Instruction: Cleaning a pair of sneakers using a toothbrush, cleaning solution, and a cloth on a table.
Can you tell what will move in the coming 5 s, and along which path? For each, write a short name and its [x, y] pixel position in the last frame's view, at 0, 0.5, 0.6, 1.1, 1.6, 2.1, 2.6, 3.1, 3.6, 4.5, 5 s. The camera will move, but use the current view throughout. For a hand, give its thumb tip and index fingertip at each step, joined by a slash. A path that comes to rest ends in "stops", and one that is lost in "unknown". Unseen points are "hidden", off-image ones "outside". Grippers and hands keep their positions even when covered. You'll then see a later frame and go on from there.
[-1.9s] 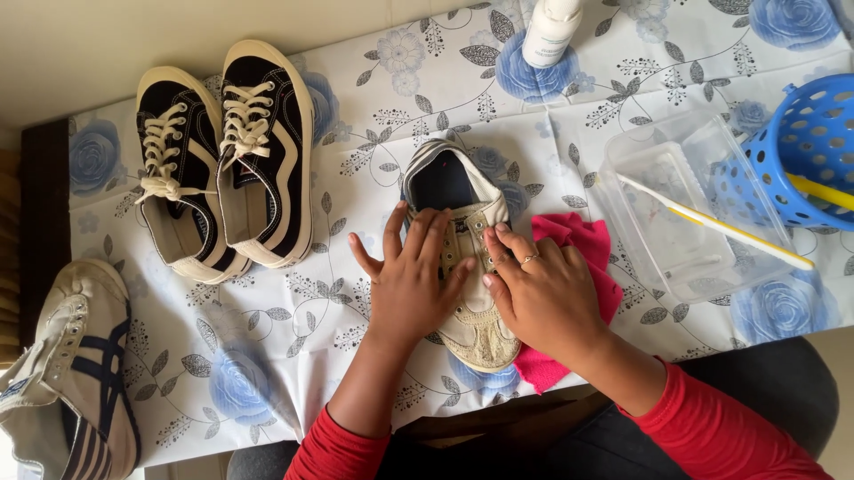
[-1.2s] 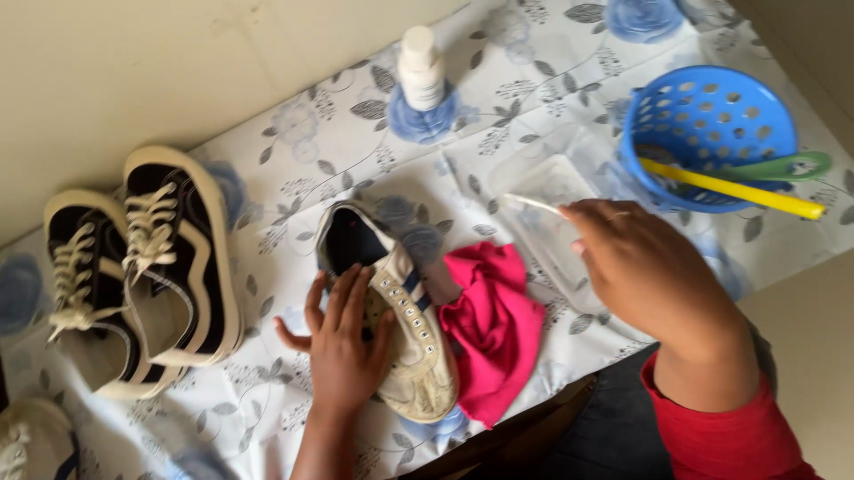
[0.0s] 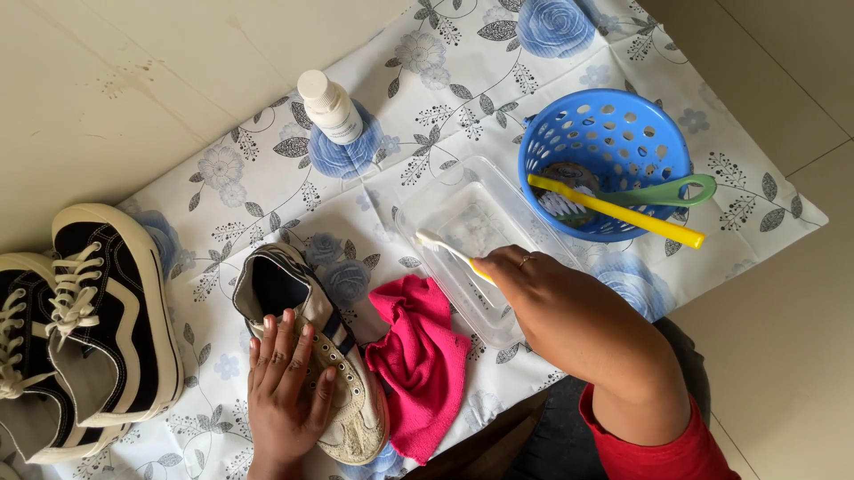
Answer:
yellow and white toothbrush: [483, 273] [487, 277] [492, 259] [490, 270] [488, 279] [493, 280] [496, 283] [501, 270] [509, 274] [364, 371] [365, 357]
white laceless sneaker with navy stripes: [318, 355] [318, 354] [318, 354] [315, 352] [313, 353] [298, 345] [298, 345] [298, 345] [298, 345] [322, 358] [290, 375]
left hand: [329, 370]/[308, 328] [326, 369]/[304, 326] [326, 369]/[305, 326] [324, 369]/[303, 324] [324, 368]/[303, 324] [462, 342]/[412, 274] [487, 340]/[433, 270] [485, 342]/[428, 270] [492, 349]/[438, 270] [294, 333]/[284, 300] [272, 340]/[260, 317]
right hand: [547, 299]/[479, 269] [541, 299]/[481, 273] [541, 283]/[488, 252] [531, 297]/[478, 260] [521, 304]/[473, 260] [521, 299]/[477, 253] [521, 298]/[481, 262] [531, 292]/[487, 259] [531, 291]/[493, 257] [381, 389]/[351, 353] [389, 379]/[364, 335]

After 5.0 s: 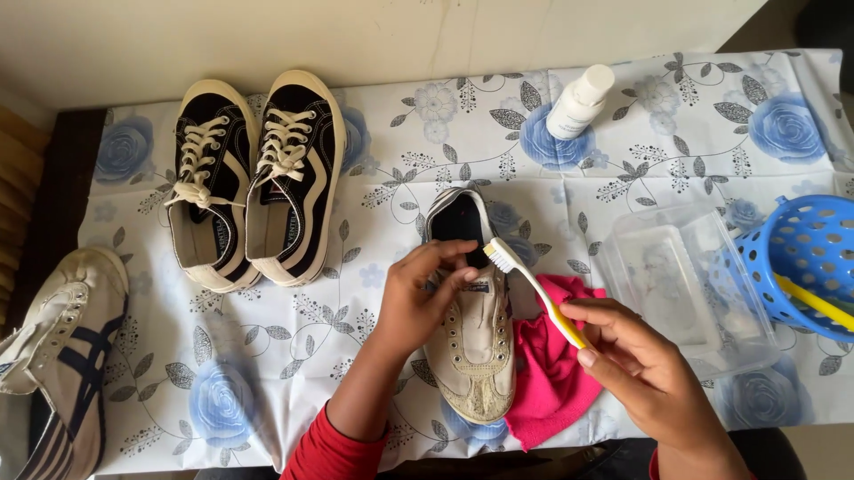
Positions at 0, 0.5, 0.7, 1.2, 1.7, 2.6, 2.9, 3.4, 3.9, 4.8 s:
yellow and white toothbrush: [564, 325] [557, 325] [564, 321] [540, 343] [534, 337] [550, 348] [558, 345] [536, 344] stops
white laceless sneaker with navy stripes: [470, 309] [472, 308] [470, 310] [470, 319] [472, 324] [472, 324] [476, 326] [475, 329] [473, 327] [468, 327]
left hand: [473, 271]/[473, 246] [471, 273]/[481, 254] [470, 269]/[476, 257] [439, 288]/[471, 232] [490, 314]/[471, 279] [467, 284]/[466, 295] [476, 292]/[467, 254] [454, 288]/[462, 262] [447, 300]/[469, 264] [426, 296]/[447, 277]
right hand: [584, 355]/[563, 307] [569, 354]/[555, 312] [573, 349]/[562, 308] [555, 372]/[543, 344] [545, 363]/[534, 341] [557, 372]/[549, 343] [566, 369]/[556, 340] [548, 368]/[538, 345] stops

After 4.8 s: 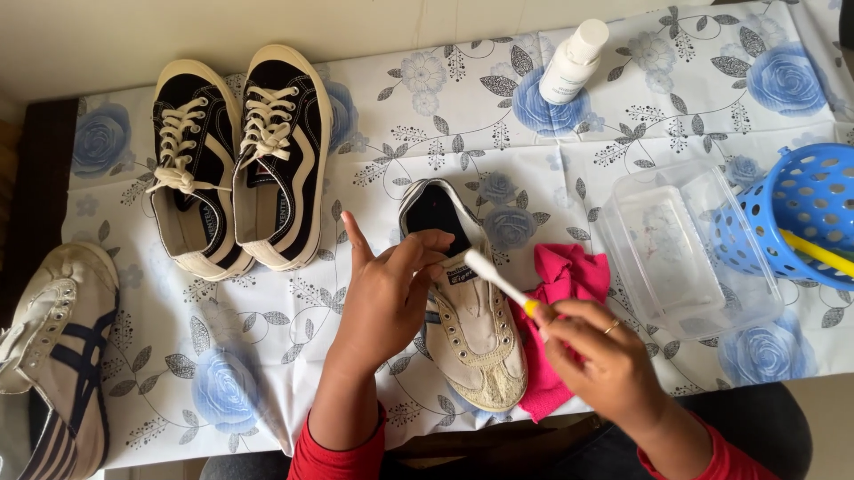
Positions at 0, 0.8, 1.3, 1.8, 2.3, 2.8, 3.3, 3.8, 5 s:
left hand: [421, 271]/[441, 251] [418, 274]/[446, 247] [420, 270]/[447, 249] [419, 269]/[449, 245] [413, 269]/[436, 264] [410, 270]/[434, 269] [406, 271]/[441, 260] [407, 270]/[447, 250] [411, 267]/[447, 243]
right hand: [543, 336]/[542, 319] [529, 344]/[526, 328] [535, 336]/[535, 324] [535, 329]/[532, 316] [546, 335]/[548, 332] [553, 334]/[550, 327] [554, 344]/[551, 337] [532, 343]/[532, 333] [553, 340]/[548, 334]

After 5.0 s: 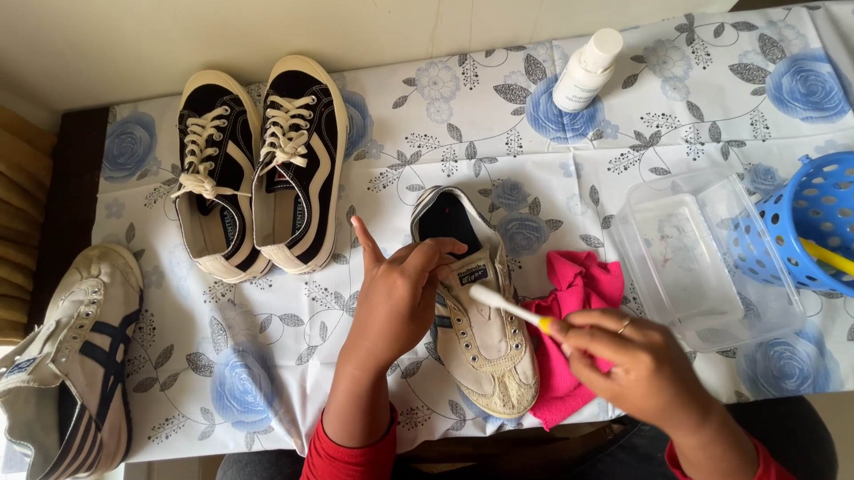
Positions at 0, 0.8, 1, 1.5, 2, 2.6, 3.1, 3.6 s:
yellow and white toothbrush: [548, 325] [555, 325] [553, 332] [555, 321] [544, 308] [531, 318] [525, 318] [552, 299]
left hand: [424, 273]/[459, 249] [420, 275]/[456, 256] [422, 274]/[454, 259] [428, 270]/[461, 248] [440, 271]/[449, 253] [439, 271]/[445, 252] [438, 273]/[442, 253] [432, 269]/[437, 261]
right hand: [565, 348]/[560, 342] [574, 347]/[560, 330] [573, 355]/[557, 343] [580, 343]/[557, 323] [576, 325]/[560, 323] [561, 335]/[537, 318] [549, 334]/[528, 319] [575, 326]/[556, 311]

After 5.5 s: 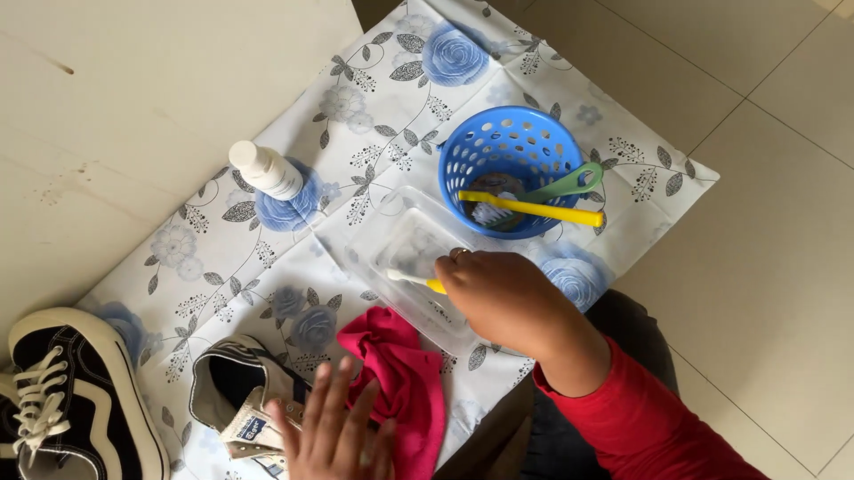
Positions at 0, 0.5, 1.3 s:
pink cloth: [398, 384] [398, 384] [406, 403]
left hand: [389, 415]/[371, 384] [464, 376]/[425, 320] [371, 378]/[376, 370]
right hand: [485, 287]/[463, 290] [463, 293]/[461, 295] [423, 367]/[396, 365]

